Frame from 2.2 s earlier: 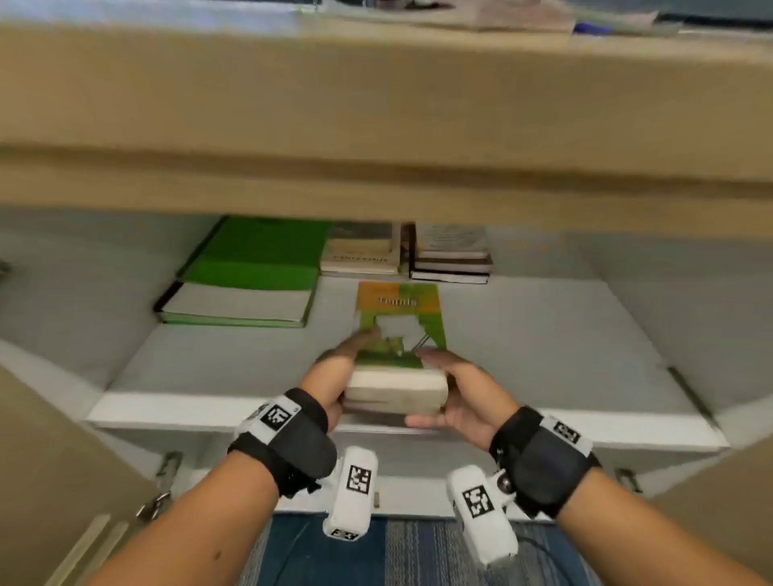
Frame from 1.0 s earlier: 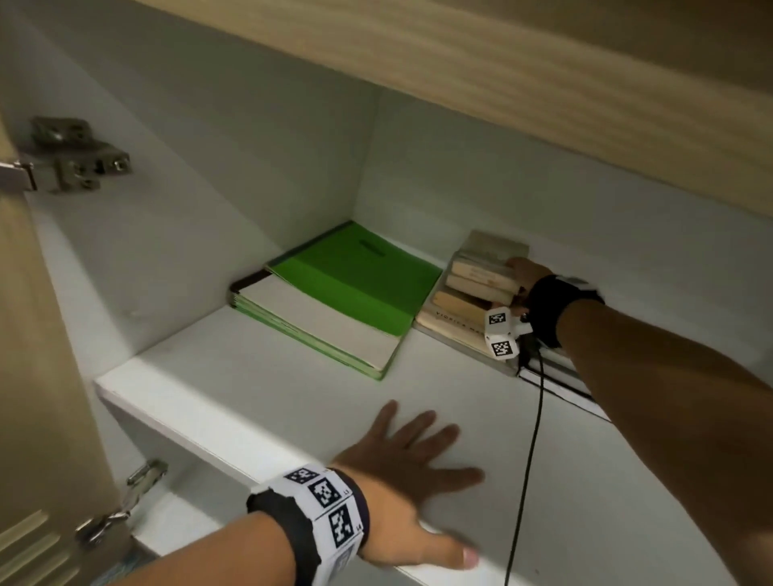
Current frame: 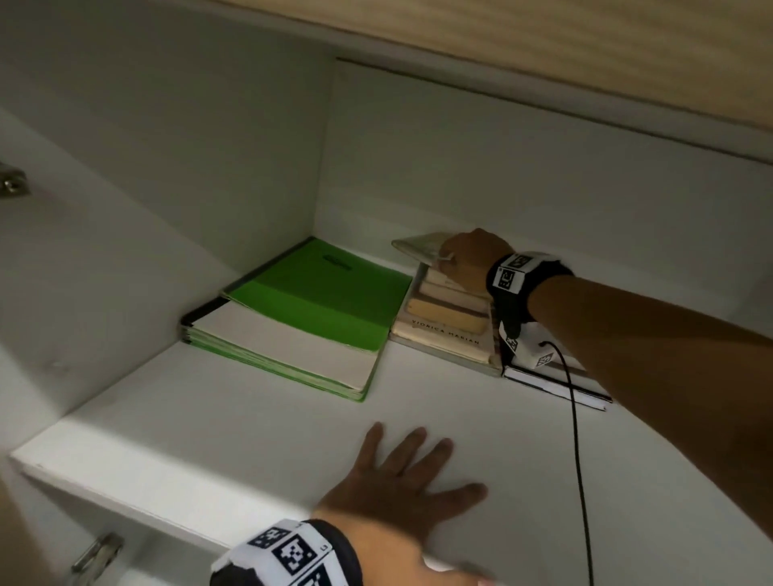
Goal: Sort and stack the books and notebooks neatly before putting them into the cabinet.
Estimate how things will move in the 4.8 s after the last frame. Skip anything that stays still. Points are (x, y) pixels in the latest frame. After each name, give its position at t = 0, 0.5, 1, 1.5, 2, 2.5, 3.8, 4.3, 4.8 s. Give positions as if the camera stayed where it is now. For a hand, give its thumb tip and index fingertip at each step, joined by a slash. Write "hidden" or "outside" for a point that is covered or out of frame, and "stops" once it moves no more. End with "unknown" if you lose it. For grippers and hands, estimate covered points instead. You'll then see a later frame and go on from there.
stack of small paperback books: (435, 256) (450, 266) (450, 266) (474, 270) (471, 268) (469, 263) (467, 258) hidden hidden
left hand: (484, 584)/(501, 487) (457, 535)/(487, 483) (442, 505)/(437, 464) (453, 505)/(455, 494) (465, 545)/(490, 485) (472, 551)/(497, 486) (485, 585)/(492, 472) unknown
right hand: (440, 260)/(446, 254) (408, 290)/(425, 274) (386, 275)/(390, 274) (515, 271)/(516, 266) (504, 298)/(506, 287) (460, 285)/(479, 256) (465, 325)/(475, 289) outside unknown

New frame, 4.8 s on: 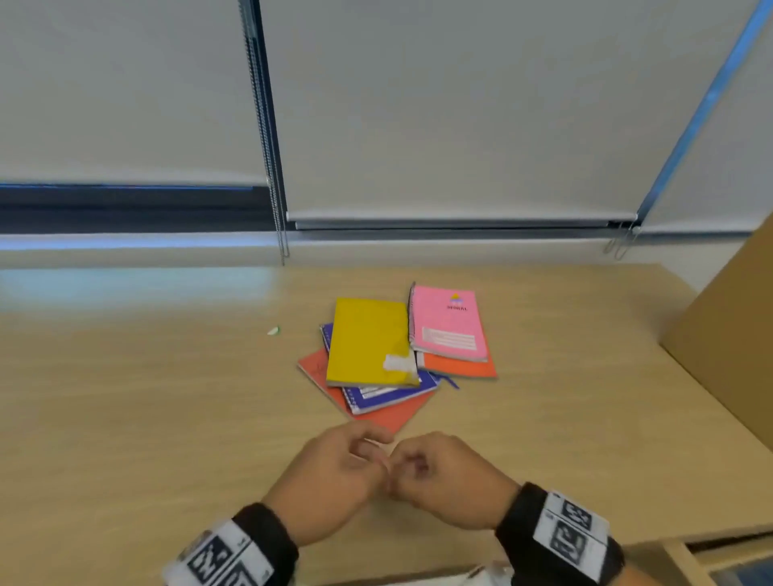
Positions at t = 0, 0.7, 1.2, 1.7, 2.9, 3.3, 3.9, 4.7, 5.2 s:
yellow book: (371, 342) (368, 338) (363, 262) (293, 327) (347, 361) (366, 315) (242, 346) (289, 308) (289, 308)
orange Constitution book: (459, 366) (459, 366) (459, 366) (459, 366) (391, 290) (335, 356) (251, 378) (237, 388) (227, 367)
blue spiral notebook: (384, 391) (384, 391) (384, 391) (379, 360) (411, 364) (411, 364) (411, 364) (356, 347) (385, 346)
left hand: (385, 468)/(399, 450) (338, 355)/(335, 351) (367, 284)/(358, 276) (291, 325)/(292, 315) (324, 323)/(341, 341) (321, 337)/(326, 343) (267, 391)/(253, 377) (221, 375)/(178, 374) (323, 350)/(333, 324)
right hand: (393, 478)/(389, 488) (394, 361)/(407, 348) (370, 290)/(355, 270) (401, 385)/(402, 358) (439, 300)/(441, 313) (368, 358)/(383, 340) (304, 396)/(292, 348) (353, 353)/(383, 324) (411, 348)/(414, 344)

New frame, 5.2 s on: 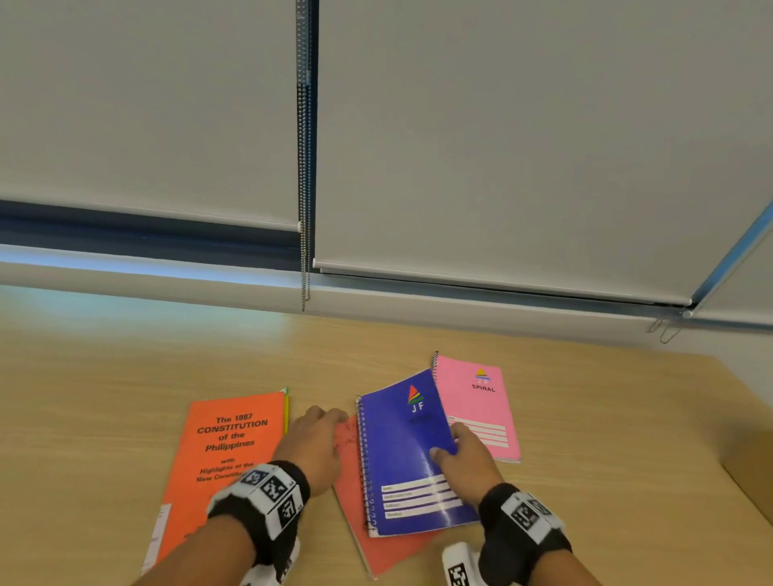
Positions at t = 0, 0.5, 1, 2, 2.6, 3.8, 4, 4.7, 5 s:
yellow book: (286, 411) (286, 411) (286, 411) (286, 411) (286, 411) (286, 411) (286, 411) outside outside
orange Constitution book: (220, 465) (220, 465) (220, 465) (220, 465) (220, 465) (220, 465) (220, 465) (209, 559) outside
blue spiral notebook: (411, 454) (526, 458) (516, 444) (421, 475) (392, 510) hidden hidden hidden hidden
red notebook with blue tassel: (368, 520) (397, 508) (410, 476) hidden (440, 563) hidden hidden hidden hidden
pink spiral notebook: (479, 405) (479, 405) (479, 405) (479, 400) (465, 457) (339, 440) (243, 456) (202, 472) (195, 502)
left hand: (337, 441)/(351, 408) (412, 494)/(436, 453) (411, 408)/(405, 416) (375, 451)/(372, 446) (381, 427)/(377, 434) (297, 431)/(292, 405) (212, 434)/(211, 430) (199, 455)/(192, 458) (209, 483)/(214, 466)
right hand: (437, 448)/(440, 442) (544, 456)/(553, 450) (536, 443)/(538, 436) (474, 414)/(486, 409) (465, 455)/(458, 434) (374, 459)/(375, 411) (285, 461)/(282, 420) (253, 465)/(264, 457) (252, 489)/(285, 458)

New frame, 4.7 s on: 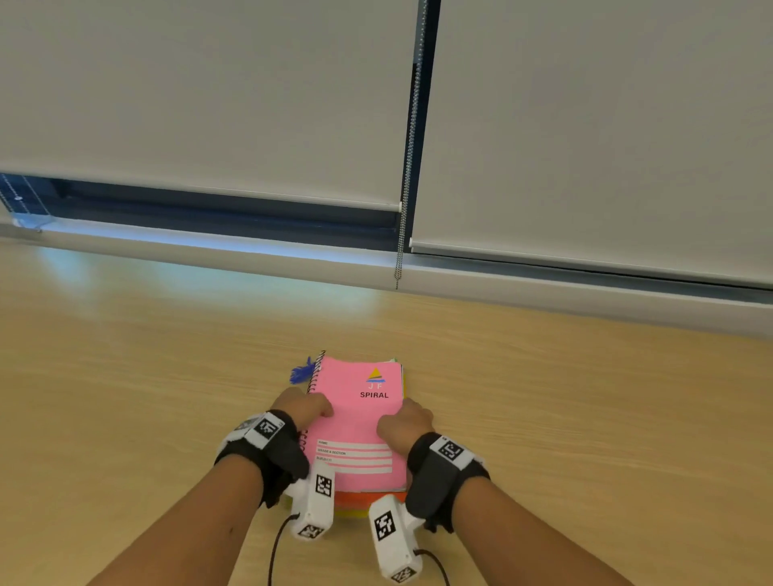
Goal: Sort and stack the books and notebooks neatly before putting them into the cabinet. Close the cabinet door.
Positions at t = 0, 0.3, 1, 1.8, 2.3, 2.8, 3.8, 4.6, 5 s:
yellow book: (351, 512) (371, 560) hidden outside outside outside (558, 575) (551, 498) (569, 556)
orange Constitution book: (354, 499) (375, 527) outside outside outside outside (560, 566) (552, 493) (569, 553)
pink spiral notebook: (356, 423) (363, 443) outside outside outside outside (571, 559) (558, 483) (565, 531)
left hand: (332, 412)/(323, 414) (350, 435)/(347, 421) outside outside outside outside outside outside outside
right hand: (381, 424)/(385, 418) (385, 445)/(404, 421) outside outside outside outside (577, 571)/(561, 531) (566, 494)/(552, 465) (493, 574)/(489, 540)

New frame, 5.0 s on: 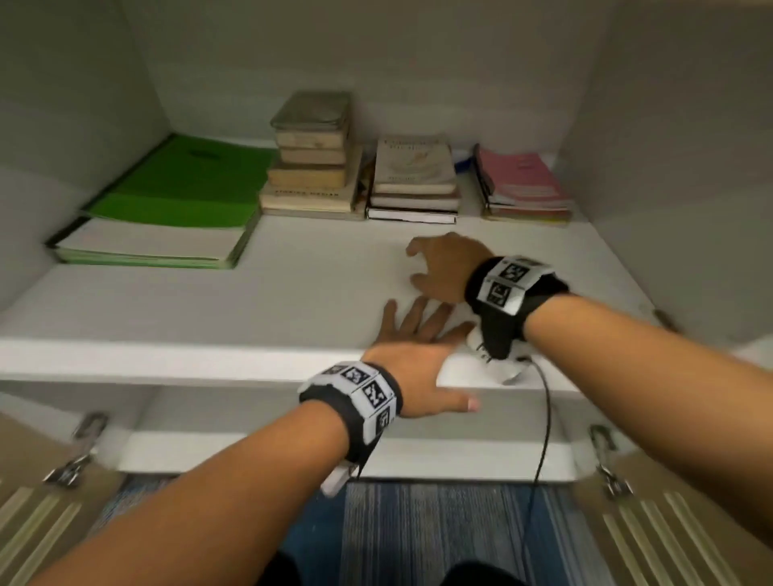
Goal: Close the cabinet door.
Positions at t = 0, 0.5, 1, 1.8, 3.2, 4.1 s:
wooden cabinet door: (42, 507) (42, 507) (42, 507) hidden outside outside
wooden cabinet door: (682, 514) (682, 514) (682, 514) (682, 514) (649, 432) (622, 378)
left hand: (474, 405)/(471, 325) (272, 342)/(273, 334) unknown
right hand: (417, 276)/(413, 245) (345, 306)/(359, 300) unknown

